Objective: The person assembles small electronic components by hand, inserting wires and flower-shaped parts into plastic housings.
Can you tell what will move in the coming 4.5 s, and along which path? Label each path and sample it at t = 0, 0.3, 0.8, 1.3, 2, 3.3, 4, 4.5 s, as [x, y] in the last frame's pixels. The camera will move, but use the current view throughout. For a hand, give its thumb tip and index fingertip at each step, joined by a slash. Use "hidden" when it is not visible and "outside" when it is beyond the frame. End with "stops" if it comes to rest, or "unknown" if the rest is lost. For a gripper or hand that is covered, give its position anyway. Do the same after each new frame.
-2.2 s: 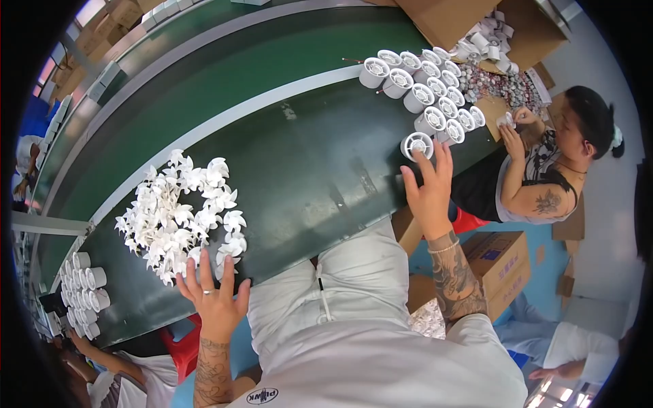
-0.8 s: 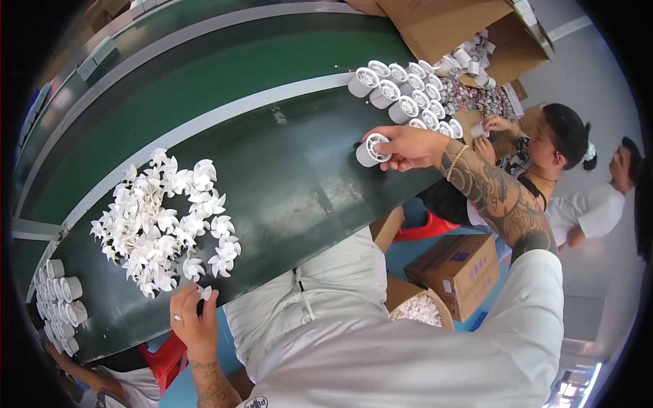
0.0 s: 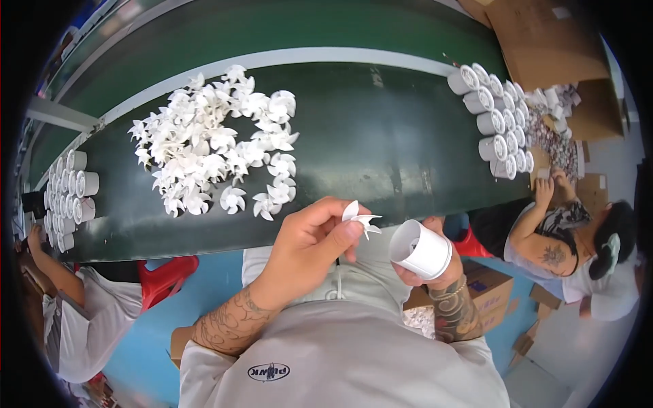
white cylindrical plastic housing: [420, 250] [427, 287] [397, 314] [392, 324] [374, 304] [102, 211] stops
white cylindrical plastic housing: [503, 167] [503, 167] [503, 167] [503, 167] hidden [490, 181] [441, 279] [418, 301]
white flower-shaped fan blade: [359, 219] [407, 296] [388, 323] [374, 331] hidden hidden hidden hidden
white flower-shaped fan blade: [266, 206] [266, 206] [266, 206] [266, 206] [266, 206] [269, 202] [387, 280] [394, 307]
left hand: [354, 229]/[364, 217] [389, 297]/[400, 285] [376, 327]/[384, 314] [369, 334]/[355, 322] [371, 324]/[372, 286] [270, 220]/[262, 197] [378, 294]/[386, 274] [382, 308]/[387, 306]
right hand: [409, 260]/[406, 231] [412, 264]/[388, 267] [399, 343]/[379, 293] [392, 331]/[372, 311] [383, 322]/[368, 303] [496, 179]/[491, 169] [447, 251]/[432, 272] [405, 280]/[403, 316]

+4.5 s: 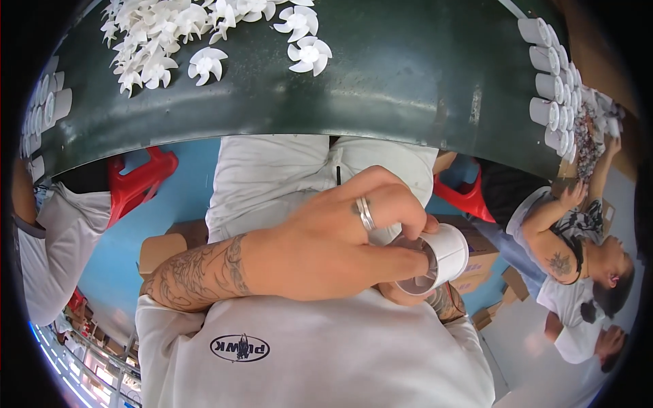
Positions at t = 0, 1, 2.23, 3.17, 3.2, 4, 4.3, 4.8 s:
white cylindrical plastic housing: [434, 259] [417, 271] [395, 260] [62, 154] [63, 145] [58, 137] stops
white cylindrical plastic housing: [544, 112] [544, 112] [544, 112] [532, 104] [530, 104] [506, 111] [500, 105] [493, 107]
white flower-shaped fan blade: [424, 271] [394, 277] [372, 268] hidden hidden hidden hidden hidden
white flower-shaped fan blade: [309, 55] [309, 55] [309, 55] [309, 55] [309, 55] [277, 88] [254, 102] [273, 94]
left hand: [398, 263]/[411, 265] [389, 282]/[383, 258] [359, 266]/[366, 235] [75, 136]/[72, 137] [75, 137]/[72, 140] [283, 111]/[286, 90] [260, 114]/[258, 82] [281, 101]/[284, 85]
right hand: [423, 226]/[416, 277] [388, 243]/[361, 257] [408, 236]/[380, 231] [541, 123]/[536, 120] [539, 118]/[531, 116] [510, 110]/[496, 95] [501, 105]/[485, 92] [491, 110]/[478, 89]

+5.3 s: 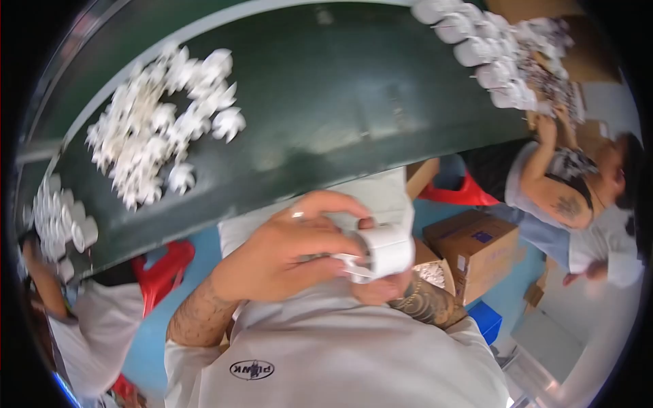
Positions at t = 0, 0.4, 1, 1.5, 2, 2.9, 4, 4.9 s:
white cylindrical plastic housing: [382, 252] [365, 265] [361, 284] [351, 279] [321, 248] [311, 146] [287, 64] [333, 144]
white flower-shaped fan blade: [350, 265] [370, 276] [358, 299] [355, 291] [357, 255] hidden [386, 70] [386, 70]
left hand: [341, 259]/[351, 248] [342, 275]/[348, 263] [339, 295]/[313, 284] [327, 289]/[312, 273] [348, 285]/[336, 246] [333, 165]/[313, 137] [317, 76]/[290, 30] [300, 118]/[309, 114]
right hand: [388, 227]/[350, 225] [378, 238]/[349, 261] [359, 294]/[342, 280] [370, 255]/[349, 272] [379, 224]/[336, 239] [347, 137]/[337, 133] [395, 75]/[401, 78] [381, 155]/[376, 182]

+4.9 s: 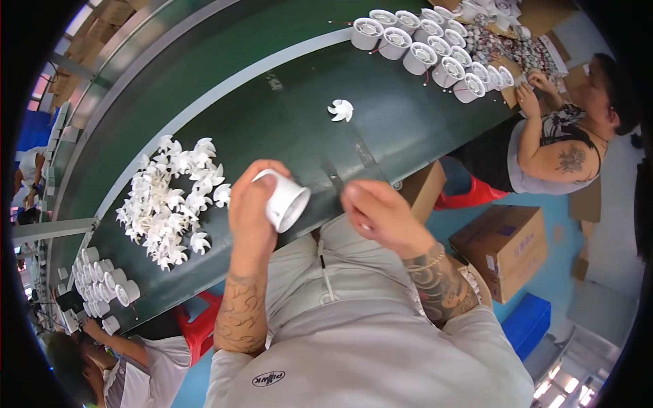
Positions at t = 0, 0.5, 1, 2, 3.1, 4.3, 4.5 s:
white cylindrical plastic housing: [282, 200] [284, 217] [195, 297] [388, 229] hidden hidden hidden
left hand: [271, 180]/[280, 173] [294, 224]/[268, 199] [211, 299]/[176, 287] [394, 168]/[427, 156] [402, 204]/[415, 186] [415, 187]/[438, 166] [424, 189]/[443, 167]
right hand: [351, 190]/[353, 214] [427, 168]/[423, 168] [378, 165]/[369, 146] [389, 222]/[383, 228] [383, 183]/[391, 176] [509, 63]/[509, 61] [503, 56]/[502, 49]

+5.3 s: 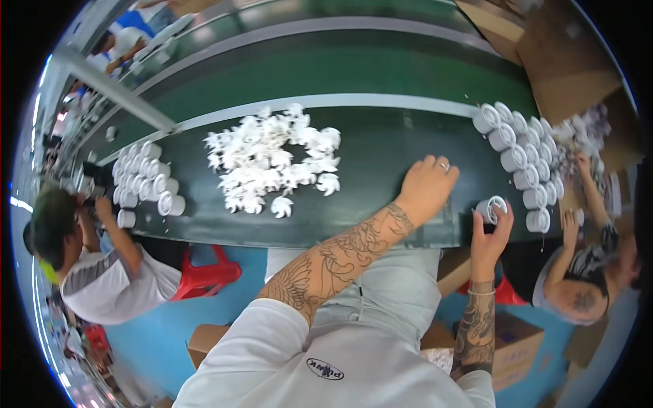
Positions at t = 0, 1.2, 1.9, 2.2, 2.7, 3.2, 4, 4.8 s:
white cylindrical plastic housing: [491, 211] [480, 214] [458, 204] [462, 213] [461, 218] [433, 210] [415, 251] [393, 253]
white flower-shaped fan blade: [328, 184] [328, 184] [335, 186] [338, 189] [343, 196] [348, 202] [386, 208] [392, 273]
right hand: [481, 216]/[495, 209] [467, 213]/[480, 212] [477, 201]/[483, 182] [470, 212]/[466, 197] [467, 222]/[460, 211] [438, 215]/[431, 196] [414, 273]/[409, 246] [396, 274]/[390, 229]

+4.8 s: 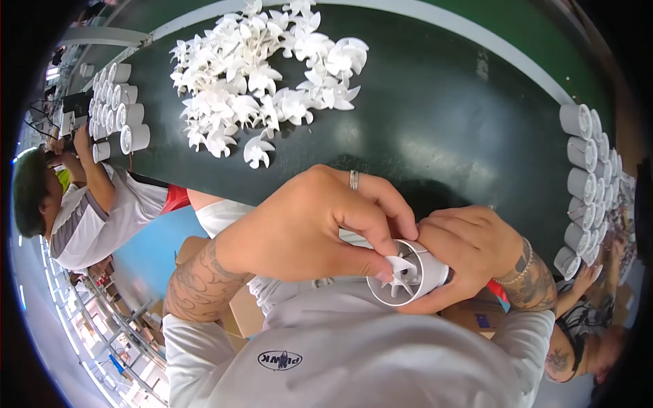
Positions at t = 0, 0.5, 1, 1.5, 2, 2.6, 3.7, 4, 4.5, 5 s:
white cylindrical plastic housing: [408, 273] [392, 290] [407, 310] [404, 303] [171, 181] [154, 164] [139, 158] stops
white cylindrical plastic housing: [575, 120] [575, 120] [575, 120] [575, 120] [575, 120] [532, 119] [494, 145] [424, 162] [396, 204] [395, 209]
white flower-shaped fan blade: [398, 275] [388, 295] [404, 308] hidden hidden hidden hidden hidden hidden hidden
white flower-shaped fan blade: [258, 152] [258, 152] [258, 152] [258, 152] [258, 152] [258, 152] [265, 176] [275, 227] [326, 245] [334, 242]
left hand: [381, 272]/[391, 257] [379, 292]/[349, 268] [376, 308]/[383, 286] [371, 322]/[388, 286] [182, 188]/[170, 174] [165, 163]/[134, 162] [286, 185]/[277, 158] [289, 230]/[297, 203] [322, 232]/[334, 226] [337, 236]/[330, 225]
right hand: [401, 292]/[418, 236] [397, 310]/[406, 254] [417, 355]/[405, 303] [419, 304]/[400, 293] [500, 183]/[505, 160] [544, 130]/[546, 113] [502, 155]/[495, 117] [435, 157]/[419, 128] [401, 193]/[362, 184] [390, 173]/[352, 190]

